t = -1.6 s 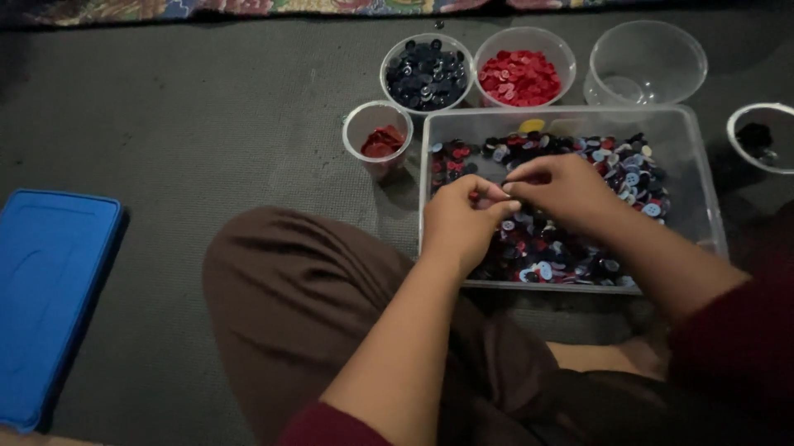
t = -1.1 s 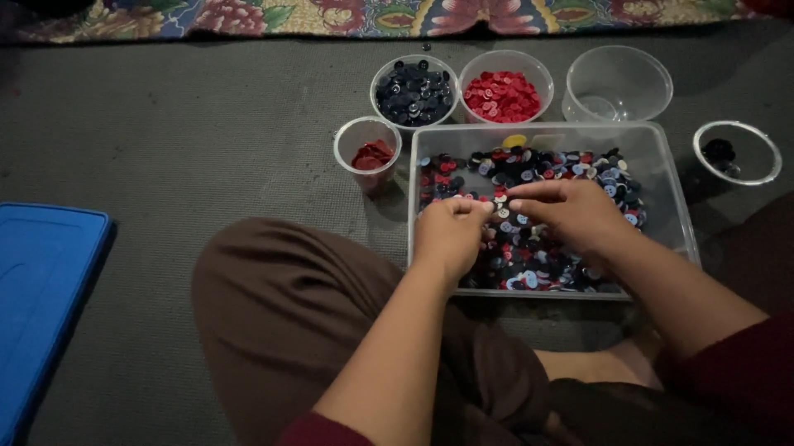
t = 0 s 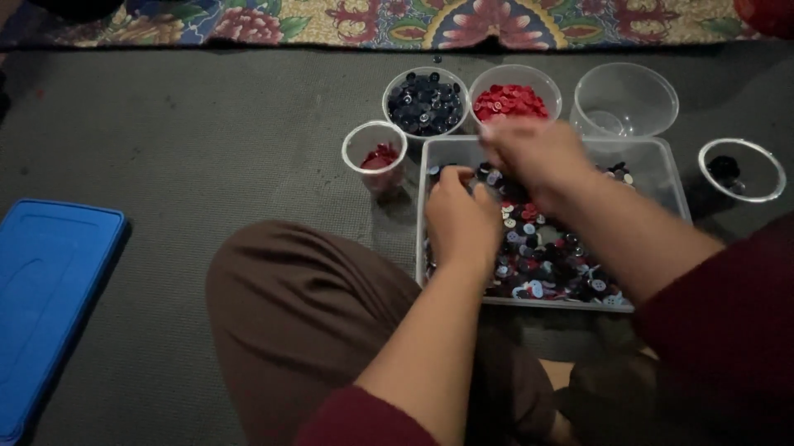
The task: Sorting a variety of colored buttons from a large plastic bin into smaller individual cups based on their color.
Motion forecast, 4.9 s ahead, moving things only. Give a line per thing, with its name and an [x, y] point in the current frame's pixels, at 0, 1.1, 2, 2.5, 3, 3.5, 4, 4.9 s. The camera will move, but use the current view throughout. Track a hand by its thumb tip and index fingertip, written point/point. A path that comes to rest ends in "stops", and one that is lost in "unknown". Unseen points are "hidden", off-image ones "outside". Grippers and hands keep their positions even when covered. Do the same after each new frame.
dark blue-grey button: hidden hidden hidden hidden hidden [524, 215] [538, 225] [527, 217]
left hand: [476, 190]/[470, 180] [502, 203]/[482, 182] [503, 257]/[493, 258] [503, 216]/[481, 210] [504, 221]/[496, 217] [496, 216]/[489, 215] [497, 225]/[493, 221] [470, 143]/[451, 132]
right hand: [483, 132]/[487, 126] [555, 197]/[546, 175] [582, 276]/[567, 261] [581, 245]/[572, 233] [532, 232]/[528, 214] [533, 221]/[530, 213] [553, 225]/[540, 225] [533, 220]/[530, 210]

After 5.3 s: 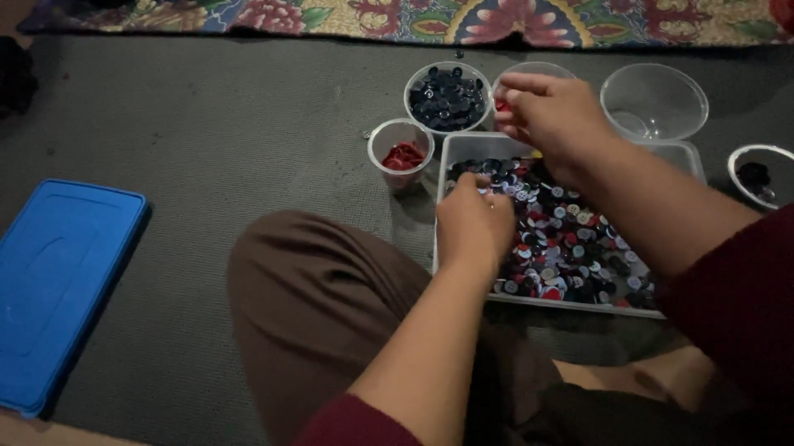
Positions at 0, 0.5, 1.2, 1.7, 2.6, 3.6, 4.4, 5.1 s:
dark navy button: hidden hidden hidden hidden [583, 185] [522, 197] hidden hidden
left hand: [490, 201]/[485, 188] [512, 246]/[505, 186] [528, 214]/[510, 216] [545, 185]/[542, 176] [554, 192]/[549, 181] [450, 115]/[432, 110] [510, 256]/[495, 219] [522, 293]/[485, 249]
right hand: [511, 95]/[499, 80] [535, 276]/[515, 268] [558, 193]/[571, 176] [557, 188]/[567, 175] [582, 192]/[587, 183] [526, 209]/[525, 198] [537, 231]/[535, 197] [598, 300]/[614, 297]

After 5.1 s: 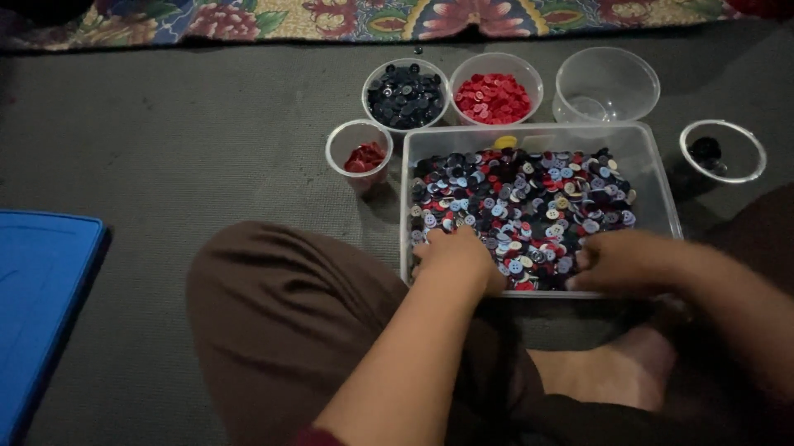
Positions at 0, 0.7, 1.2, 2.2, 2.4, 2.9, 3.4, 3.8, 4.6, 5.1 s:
left hand: [500, 285]/[463, 244] [481, 210]/[469, 173] [481, 231]/[473, 204] [495, 248]/[487, 233] [495, 245]/[486, 231] [484, 234]/[477, 219] [477, 235]/[475, 220] [480, 249]/[460, 236] [464, 185]/[454, 182] [484, 205]/[475, 203]
right hand: [574, 286]/[590, 282] [560, 191]/[562, 175] [548, 237]/[516, 231] [509, 173]/[520, 163] [509, 189]/[518, 182] [498, 191]/[503, 195] [481, 157]/[490, 141] [562, 238]/[562, 219] [559, 227]/[556, 207] [540, 218]/[542, 201]

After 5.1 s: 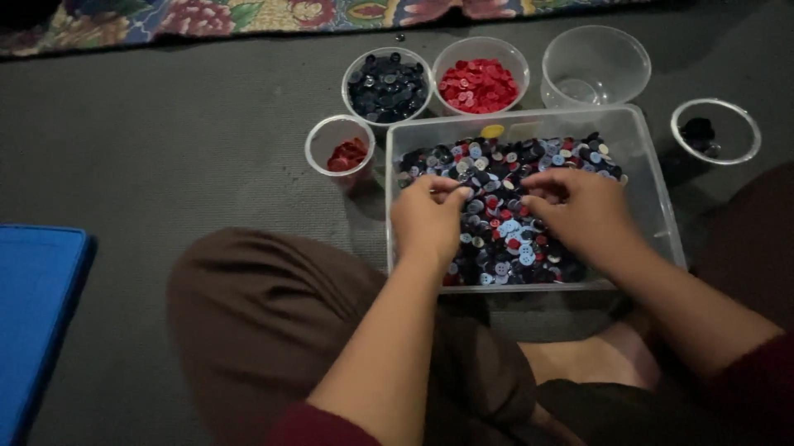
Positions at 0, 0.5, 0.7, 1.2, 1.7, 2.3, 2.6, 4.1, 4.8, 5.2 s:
dark navy button: hidden hidden hidden [504, 181] [500, 188] [479, 193] hidden hidden hidden hidden
dark navy button: hidden hidden hidden hidden hidden hidden hidden hidden [499, 181] [432, 63]
left hand: [467, 197]/[458, 196] [430, 118]/[413, 120] [428, 96]/[393, 85] [500, 192]/[492, 186] [495, 199]/[493, 186] [472, 201]/[466, 196] [407, 108]/[395, 103] [457, 199]/[446, 190] [483, 188]/[488, 183] [456, 221]/[455, 203]
right hand: [526, 208]/[527, 190] [499, 201]/[499, 185] [504, 204]/[506, 191] [510, 196]/[510, 180] [506, 210]/[499, 193] [512, 207]/[507, 191] [505, 208]/[500, 200] [464, 191]/[465, 172] [496, 195]/[498, 181] [432, 88]/[439, 81]

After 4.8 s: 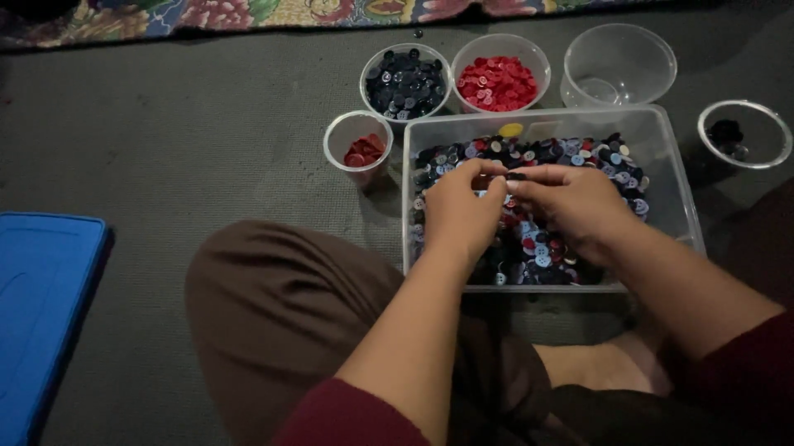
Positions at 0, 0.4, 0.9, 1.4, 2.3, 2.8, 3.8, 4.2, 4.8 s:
dark navy button: [514, 177] [449, 56] hidden hidden hidden hidden hidden hidden hidden
dark blue-grey button: hidden hidden hidden hidden hidden hidden [580, 180] [572, 181] [564, 205]
dark navy button: hidden hidden hidden hidden hidden hidden hidden [547, 221] [537, 206]
left hand: [498, 184]/[503, 178] [469, 217]/[468, 199] [476, 241]/[457, 199] [523, 251]/[506, 221] [488, 252]/[487, 240] [506, 239]/[515, 241] [505, 252]/[519, 241] [544, 234]/[535, 227] [537, 219]/[522, 215]
right hand: [510, 191]/[512, 177] [448, 81]/[455, 74] [568, 224]/[564, 202] [516, 235]/[514, 231] [574, 259]/[580, 254] [544, 273]/[541, 261] [595, 187]/[577, 181] [588, 185]/[571, 178] [585, 210]/[564, 199]

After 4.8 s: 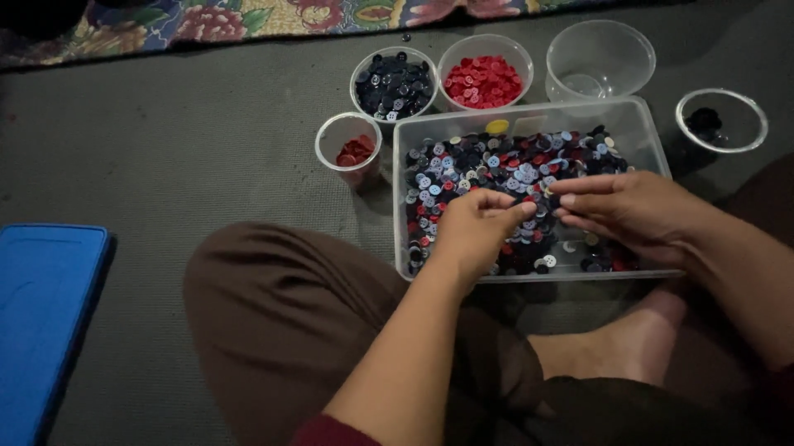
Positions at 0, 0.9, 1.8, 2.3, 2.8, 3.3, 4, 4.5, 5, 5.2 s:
dark navy button: [527, 201] [489, 213] hidden hidden hidden hidden hidden hidden hidden hidden
left hand: [528, 213]/[514, 210] [483, 225]/[486, 223] [480, 150]/[459, 135] [487, 229]/[475, 211] [483, 251]/[452, 210] [521, 192]/[491, 167] [474, 207]/[473, 189] [520, 177]/[503, 159] [517, 170]/[511, 171] [507, 173]/[502, 174]
right hand: [574, 203]/[554, 193] [574, 209]/[543, 195] [530, 238]/[520, 197] [464, 54]/[476, 19] [576, 250]/[580, 212] [528, 190]/[518, 179] [573, 212]/[573, 200] [570, 217]/[567, 203] [571, 217]/[566, 203] [561, 212]/[559, 197]

